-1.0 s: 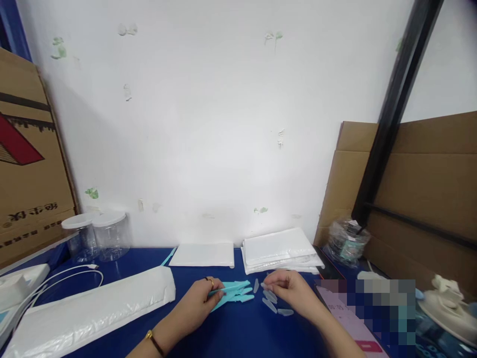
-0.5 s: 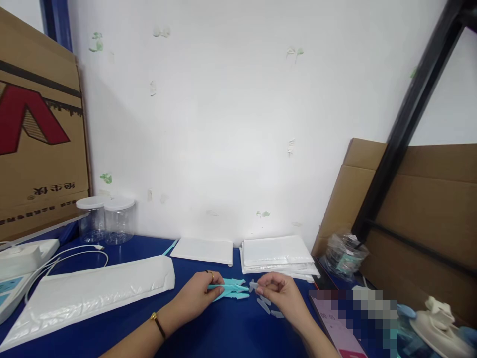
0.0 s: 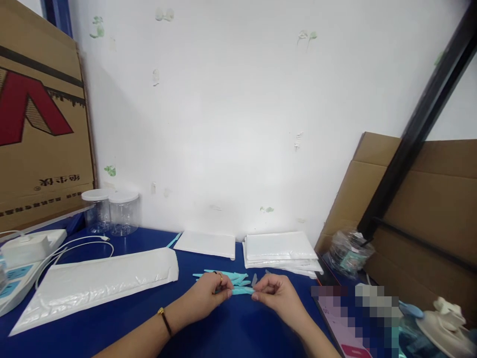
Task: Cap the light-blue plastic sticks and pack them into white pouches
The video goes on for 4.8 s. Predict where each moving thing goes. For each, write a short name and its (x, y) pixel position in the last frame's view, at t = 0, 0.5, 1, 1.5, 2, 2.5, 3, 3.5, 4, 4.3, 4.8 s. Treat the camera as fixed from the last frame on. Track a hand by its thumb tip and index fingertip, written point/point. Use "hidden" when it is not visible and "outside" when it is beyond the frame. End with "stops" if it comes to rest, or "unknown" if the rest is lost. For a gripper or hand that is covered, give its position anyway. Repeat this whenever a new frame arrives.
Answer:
light-blue plastic stick: (231, 290) (233, 326) stops
light-blue plastic stick: hidden hidden (229, 283) (230, 288) (237, 311) stops
light-blue plastic stick: hidden hidden hidden hidden (230, 292) (231, 297) (233, 303) stops
light-blue plastic stick: hidden hidden hidden hidden hidden hidden hidden (226, 286) (225, 286) (229, 290) (232, 301)
clear plastic cap: (250, 290) (259, 328) stops
clear plastic cap: hidden (264, 284) (260, 282) (254, 289) (257, 315) stops
clear plastic cap: hidden hidden hidden hidden (279, 306) (262, 299) (253, 304) (256, 305) stops
clear plastic cap: hidden hidden hidden hidden hidden hidden hidden (268, 289) (263, 293) (255, 295) (247, 302)
left hand: (231, 292)/(231, 298) (225, 299)/(225, 288) (221, 277)/(219, 284) (224, 281)/(222, 289) (224, 293)/(224, 293) (224, 291)/(222, 301) (226, 300)/(227, 309) (220, 285)/(220, 286) (222, 284)/(219, 290) (227, 286)/(221, 292) (232, 296)/(228, 304)
right hand: (253, 298)/(255, 294) (270, 302)/(267, 299) (263, 284)/(263, 289) (256, 289)/(255, 294) (284, 307)/(280, 303) (268, 302)/(265, 304) (258, 308)/(254, 309) (274, 294)/(272, 292) (269, 296)/(266, 294) (264, 298)/(258, 298) (257, 300)/(251, 303)

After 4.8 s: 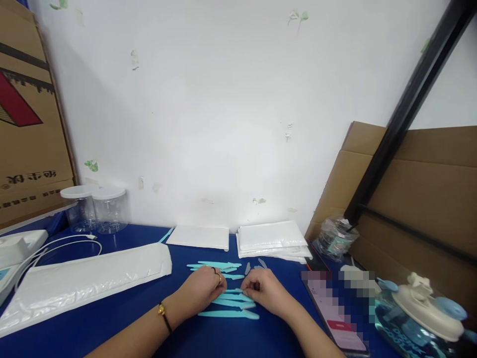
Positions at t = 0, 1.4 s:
left hand: (225, 285)/(222, 294) (218, 276)/(212, 284)

